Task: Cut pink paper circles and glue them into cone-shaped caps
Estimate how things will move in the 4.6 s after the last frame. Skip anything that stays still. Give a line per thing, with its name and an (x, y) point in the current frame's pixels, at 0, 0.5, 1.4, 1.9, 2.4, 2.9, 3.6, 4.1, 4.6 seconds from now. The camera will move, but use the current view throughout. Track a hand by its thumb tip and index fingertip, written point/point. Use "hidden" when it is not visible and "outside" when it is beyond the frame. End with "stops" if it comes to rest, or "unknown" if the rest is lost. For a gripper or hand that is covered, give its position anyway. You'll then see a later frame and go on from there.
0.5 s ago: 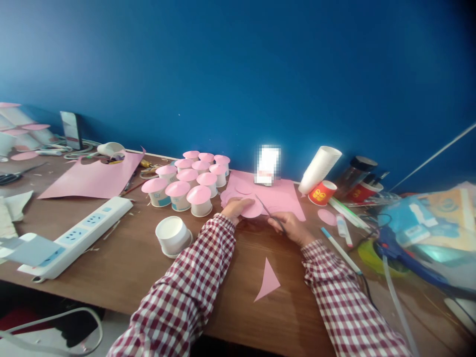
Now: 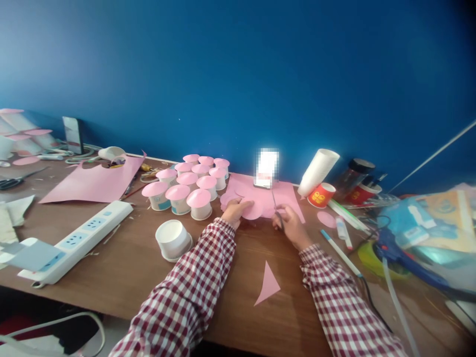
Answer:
black-handled scissors: (277, 211) (294, 202) (262, 219) (262, 223) stops
curved pink paper offcut: hidden hidden (272, 207) (272, 207) (273, 210) (297, 226) (298, 227) hidden hidden
left hand: (256, 201)/(253, 201) (251, 197)/(249, 197) (249, 194)/(252, 191) (251, 197)/(253, 195) (253, 197)/(255, 195) (253, 198)/(256, 197) (254, 199)/(256, 198) (253, 199)/(256, 198) (261, 203)/(260, 205)
right hand: (272, 215)/(274, 211) (288, 208)/(295, 209) (264, 224)/(264, 223) (276, 208)/(277, 202) (266, 206)/(271, 206) (298, 221)/(296, 220) (295, 224)/(299, 230) unknown

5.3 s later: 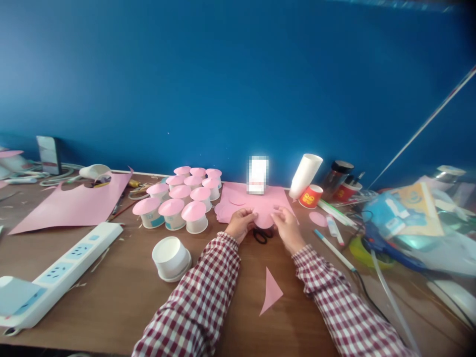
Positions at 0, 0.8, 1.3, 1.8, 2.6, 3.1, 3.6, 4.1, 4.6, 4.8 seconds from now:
black-handled scissors: (260, 232) (260, 228) (275, 216) (297, 204) (279, 210) (276, 211) (268, 216) stops
pink paper circle: (263, 217) (258, 210) (258, 211) (250, 209) (258, 219) (260, 218) (250, 211) stops
left hand: (259, 213)/(258, 212) (253, 209)/(249, 209) (251, 208)/(247, 208) (245, 204)/(242, 205) (261, 213)/(255, 205) (265, 213)/(263, 211) (253, 206)/(251, 205) stops
right hand: (272, 211)/(272, 207) (263, 233)/(264, 229) (276, 220)/(273, 213) (291, 208)/(293, 199) (271, 217)/(274, 208) (269, 218)/(271, 207) (263, 225)/(260, 219) (263, 223)/(260, 222) stops

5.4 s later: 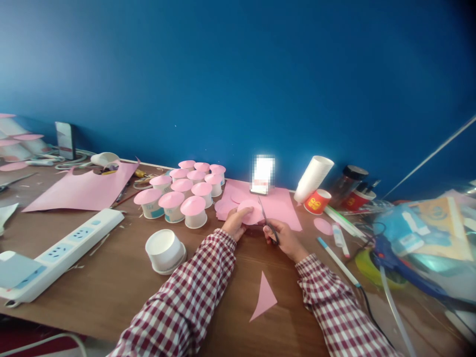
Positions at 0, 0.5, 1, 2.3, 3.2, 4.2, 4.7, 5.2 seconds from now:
black-handled scissors: (266, 221) (266, 221) (266, 221) (277, 216) (286, 214) (276, 216) (267, 230) (266, 229)
pink paper circle: (250, 212) (250, 212) (249, 212) (262, 215) (268, 212) (250, 196) (266, 211) (263, 208)
left hand: (254, 207)/(254, 206) (253, 207)/(254, 206) (253, 207)/(253, 206) (261, 212)/(262, 214) (265, 216)/(259, 219) (248, 202)/(247, 205) (261, 214)/(260, 218) (258, 211)/(255, 215)
right hand: (263, 226)/(259, 225) (263, 226)/(261, 230) (263, 226)/(260, 229) (269, 220)/(270, 225) (277, 216)/(279, 217) (269, 221)/(276, 225) (260, 234)/(261, 232) (262, 235)/(264, 232)

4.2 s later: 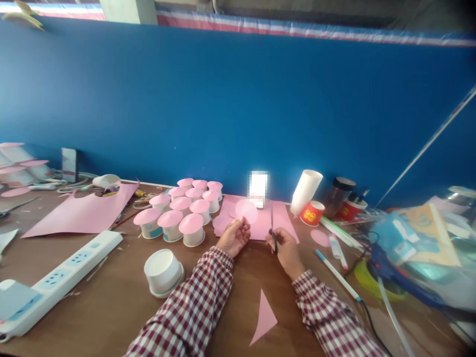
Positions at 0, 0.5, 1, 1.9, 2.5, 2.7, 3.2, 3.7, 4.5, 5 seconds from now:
black-handled scissors: (272, 230) (264, 244) (263, 244) (265, 230) (269, 229) (269, 229) (264, 231) (258, 236) stops
pink paper circle: (246, 211) (262, 226) (259, 222) (248, 213) (251, 212) (251, 214) (246, 211) stops
left hand: (244, 218)/(243, 220) (257, 229)/(256, 233) (254, 226)/(252, 230) (246, 219)/(245, 221) (248, 220)/(245, 220) (248, 219)/(246, 221) (243, 216)/(241, 218) stops
right hand: (266, 235)/(273, 239) (257, 249)/(259, 247) (259, 250)/(261, 247) (263, 238)/(262, 230) (266, 234)/(266, 228) (266, 234)/(264, 229) (263, 238)/(259, 230) (258, 248)/(255, 237) stops

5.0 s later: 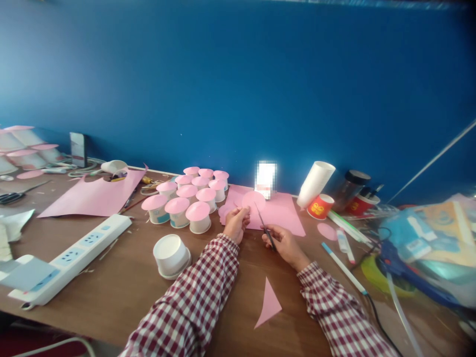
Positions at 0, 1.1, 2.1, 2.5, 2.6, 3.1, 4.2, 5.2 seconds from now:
black-handled scissors: (264, 227) (265, 227) (264, 227) (264, 227) (264, 227) (283, 220) (284, 219) (279, 221)
pink paper circle: (254, 204) (254, 205) (253, 204) (253, 204) (253, 204) (252, 203) (236, 211) hidden
pink paper circle: (242, 201) (242, 201) (242, 201) (242, 201) (242, 201) (242, 201) (242, 201) (263, 215)
left hand: (250, 206)/(246, 210) (251, 206)/(246, 211) (250, 206)/(246, 211) (250, 206)/(246, 211) (250, 206)/(246, 211) (250, 206)/(247, 210) (244, 218)/(239, 207) (254, 214)/(252, 211)
right hand: (262, 237)/(260, 228) (263, 235)/(260, 230) (262, 236)/(260, 231) (263, 235)/(261, 231) (263, 235)/(261, 232) (277, 224)/(276, 221) (279, 221)/(278, 220) (274, 226)/(273, 222)

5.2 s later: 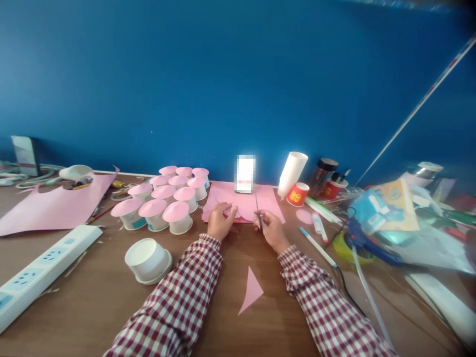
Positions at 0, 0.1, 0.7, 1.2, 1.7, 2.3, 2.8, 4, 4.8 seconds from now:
black-handled scissors: (259, 212) (259, 212) (258, 212) (251, 217) (247, 219) (248, 221) (247, 220) (247, 222) (249, 224)
pink paper circle: (242, 208) (240, 209) (236, 206) (234, 201) stops
left hand: (235, 209)/(234, 206) (232, 210)/(234, 206) (229, 210)/(230, 204) (226, 202)/(222, 203) (228, 203)/(223, 201) (233, 204)/(226, 204) (232, 204)/(225, 205) stops
right hand: (253, 218)/(254, 214) (253, 218)/(254, 214) (253, 218)/(254, 214) (247, 224)/(248, 216) (244, 229)/(243, 221) (245, 228)/(244, 223) (244, 229)/(244, 224) (244, 229)/(244, 225) (248, 231)/(249, 224)

